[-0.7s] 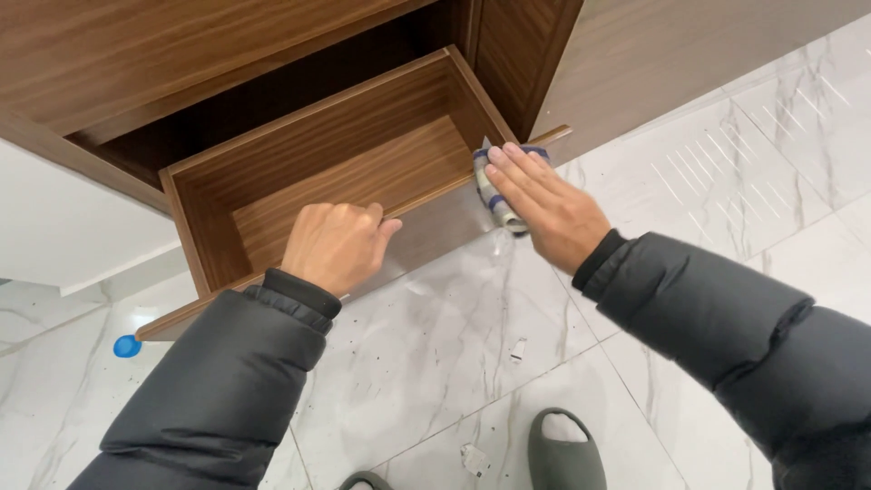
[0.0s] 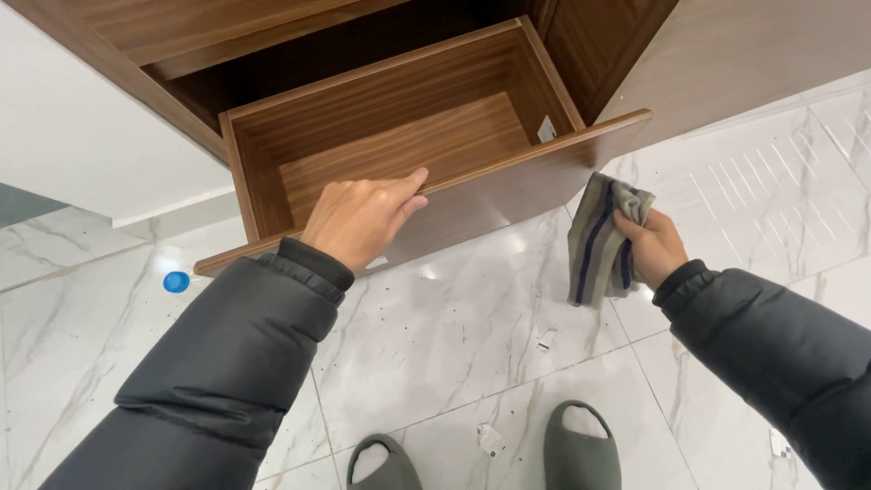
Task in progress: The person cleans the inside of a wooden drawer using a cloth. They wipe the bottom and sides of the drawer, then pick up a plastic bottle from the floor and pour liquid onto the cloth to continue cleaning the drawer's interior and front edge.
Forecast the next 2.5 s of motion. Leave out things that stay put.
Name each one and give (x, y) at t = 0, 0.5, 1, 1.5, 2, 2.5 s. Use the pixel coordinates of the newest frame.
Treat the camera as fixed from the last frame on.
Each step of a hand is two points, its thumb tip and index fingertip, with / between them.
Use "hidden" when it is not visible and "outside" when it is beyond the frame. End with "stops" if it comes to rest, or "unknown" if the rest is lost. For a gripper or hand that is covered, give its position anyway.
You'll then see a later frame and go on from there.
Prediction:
striped grey and blue cloth: (603, 238) (613, 200) (617, 188) (531, 122) (526, 178) outside
left hand: (418, 199)/(421, 183) (269, 260)/(263, 236) (219, 278)/(212, 252) (194, 334)/(128, 315) (260, 294)/(230, 286) (144, 353)/(81, 340)
right hand: (610, 209)/(609, 209) (652, 159)/(646, 149) (659, 142)/(655, 148) (554, 87)/(541, 57) (524, 94)/(518, 103) outside

